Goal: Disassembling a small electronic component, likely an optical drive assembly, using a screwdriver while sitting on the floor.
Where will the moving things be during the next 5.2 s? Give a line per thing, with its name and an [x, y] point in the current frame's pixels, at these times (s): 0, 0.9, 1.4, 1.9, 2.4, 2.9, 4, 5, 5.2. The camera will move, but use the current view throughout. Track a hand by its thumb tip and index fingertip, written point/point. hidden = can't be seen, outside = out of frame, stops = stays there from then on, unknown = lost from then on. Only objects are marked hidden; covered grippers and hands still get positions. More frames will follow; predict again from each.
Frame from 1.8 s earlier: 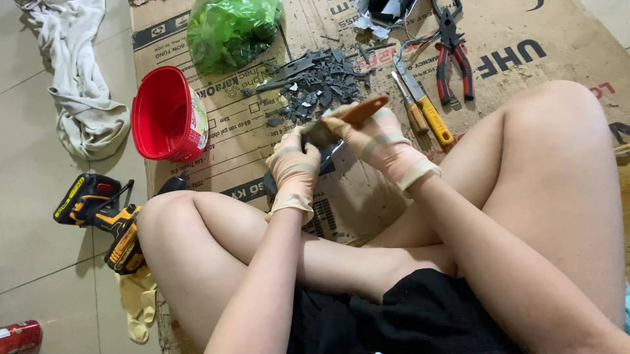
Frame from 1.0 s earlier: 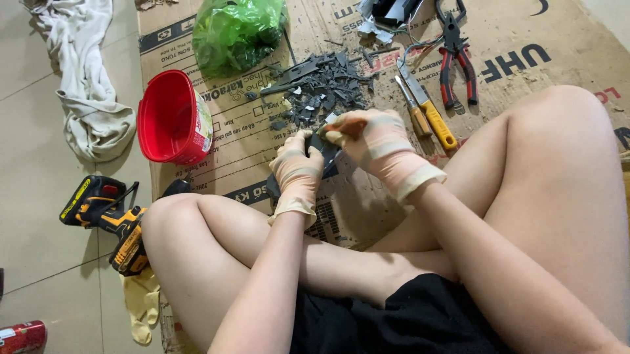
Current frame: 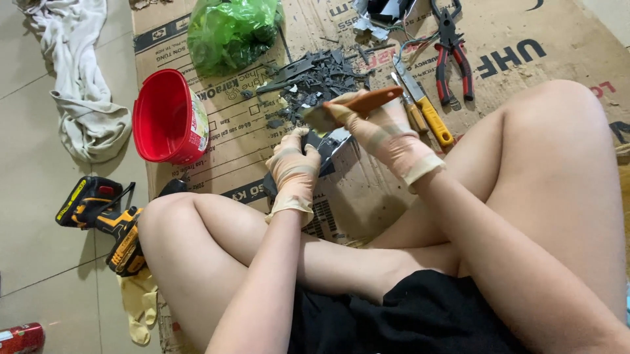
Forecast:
orange-handled paintbrush: [351, 106] [350, 120] [345, 120] [354, 114] [458, 43] [449, 36] stops
wooden-handled screwdriver: [409, 102] [409, 102] [409, 102] [409, 102] [409, 102] [407, 87] [385, 121] [354, 175] [354, 175]
left hand: [309, 146]/[309, 137] [311, 144]/[311, 136] [310, 147]/[311, 137] [310, 144]/[311, 134] [308, 143]/[282, 123] [414, 163]/[403, 135] [338, 157]/[298, 138] [341, 154]/[307, 143] [340, 156]/[307, 144]
right hand: [326, 111]/[331, 102] [332, 134]/[333, 127] [336, 127]/[345, 117] [343, 110]/[353, 106] [472, 31]/[454, 37] [418, 82]/[428, 79] [396, 127]/[404, 120] [373, 177]/[372, 159] [373, 178]/[372, 160]

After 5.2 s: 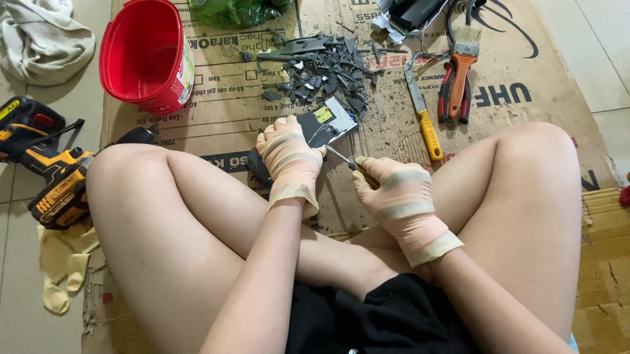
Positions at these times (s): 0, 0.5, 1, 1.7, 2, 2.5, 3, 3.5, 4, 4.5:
right hand: [357, 176]/[358, 160] [353, 175]/[350, 159] [343, 178]/[346, 166] [351, 179]/[345, 162] [375, 154]/[373, 167] [351, 180]/[356, 165] [354, 178]/[357, 164] [352, 177]/[356, 162] [351, 174]/[353, 158] [367, 158]/[365, 172]

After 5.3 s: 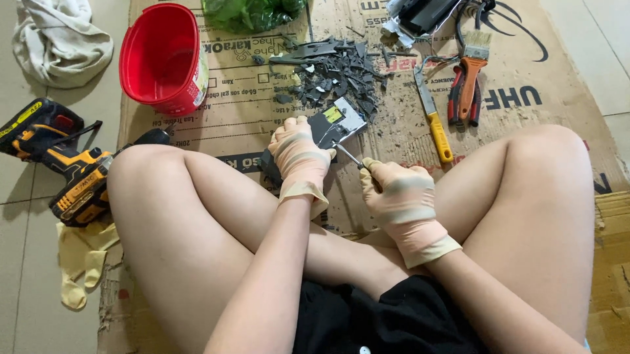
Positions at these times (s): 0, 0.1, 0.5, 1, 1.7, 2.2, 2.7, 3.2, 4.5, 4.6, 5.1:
wooden-handled screwdriver: [361, 166] [361, 166] [358, 161] [359, 167] [352, 162] [356, 160] [374, 138] [374, 137] [370, 140] [367, 140] [365, 143]
left hand: [335, 151]/[304, 124] [334, 151]/[303, 123] [334, 154]/[304, 126] [335, 154]/[304, 127] [333, 153]/[301, 124] [331, 149]/[301, 124] [340, 142]/[304, 120] [335, 140]/[305, 113] [333, 158]/[314, 139] [332, 153]/[313, 134] [323, 143]/[310, 130]
right hand: [363, 176]/[366, 163] [362, 174]/[364, 161] [359, 170]/[363, 163] [364, 179]/[363, 172] [356, 172]/[358, 161] [361, 159]/[362, 170] [381, 141]/[380, 143] [381, 136]/[377, 150] [375, 135]/[370, 147] [373, 136]/[369, 149] [370, 139]/[366, 149]

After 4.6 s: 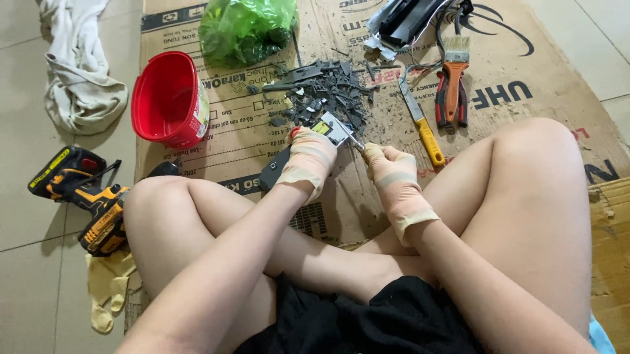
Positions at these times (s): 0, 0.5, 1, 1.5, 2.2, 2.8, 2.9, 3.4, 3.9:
left hand: [336, 162]/[316, 147] [328, 154]/[314, 143] [316, 151]/[313, 154] [323, 133]/[319, 133] [323, 144]/[318, 142] [324, 145]/[318, 146] [324, 145]/[318, 146] [322, 136]/[315, 148] [315, 144]/[320, 142]
right hand: [366, 143]/[364, 156] [362, 146]/[360, 156] [361, 144]/[358, 155] [354, 146]/[351, 157] [358, 142]/[354, 153] [358, 141]/[353, 152] stops

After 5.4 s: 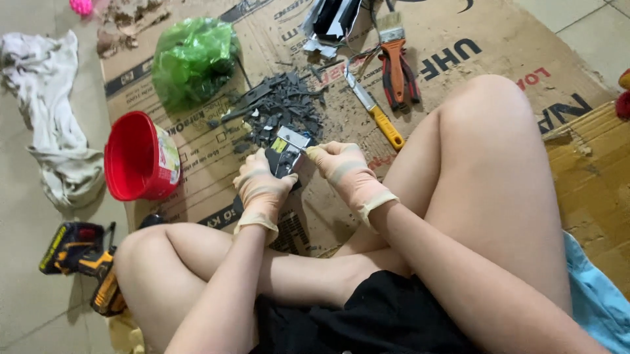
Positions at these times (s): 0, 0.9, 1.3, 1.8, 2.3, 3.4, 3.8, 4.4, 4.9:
wooden-handled screwdriver: [309, 151] [326, 173] [332, 176] [326, 170] [331, 163] [308, 168] [312, 170] [320, 167] [323, 164]
left hand: [297, 177]/[261, 152] [298, 162]/[276, 151] [297, 166]/[279, 149] [294, 166]/[278, 148] [291, 165]/[277, 150] [289, 173]/[279, 150] [296, 167]/[282, 148] [295, 163]/[279, 148] [295, 162]/[274, 145]
right hand: [306, 152]/[309, 153] [326, 184]/[330, 166] [334, 173]/[342, 174] [328, 177]/[337, 169] [333, 171]/[337, 159] [309, 169]/[321, 169] [310, 174]/[323, 174] [318, 176]/[331, 171] [323, 174]/[331, 166]

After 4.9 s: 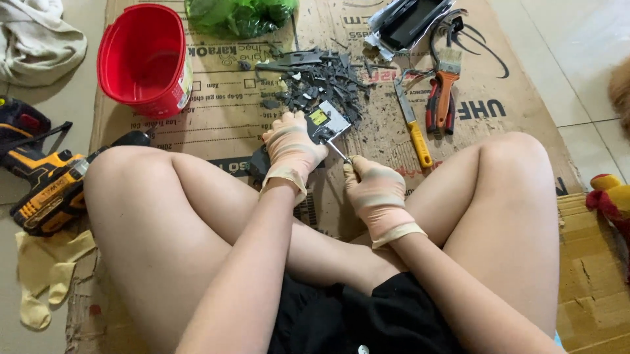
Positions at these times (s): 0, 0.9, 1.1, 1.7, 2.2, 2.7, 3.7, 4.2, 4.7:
wooden-handled screwdriver: [348, 161] [338, 170] [337, 171] [323, 171] [319, 168] [319, 171] hidden hidden hidden
black and silver drive assembly with yellow label: [302, 142] [291, 144] [291, 142] [288, 154] [294, 153] [288, 144] [284, 156] [293, 159] [300, 160]
left hand: [320, 148]/[300, 122] [313, 132]/[310, 131] [312, 138]/[311, 132] [303, 127]/[296, 121] [320, 105]/[314, 103] [312, 146]/[281, 122] [294, 183]/[285, 130] [300, 185]/[286, 133] [302, 182]/[294, 137]
right hand: [347, 170]/[352, 166] [336, 174]/[334, 171] [335, 172]/[332, 173] [325, 173]/[323, 178] [323, 173]/[319, 178] [320, 181]/[315, 184] [335, 172]/[341, 172] [329, 175]/[338, 172] [337, 150]/[348, 147]

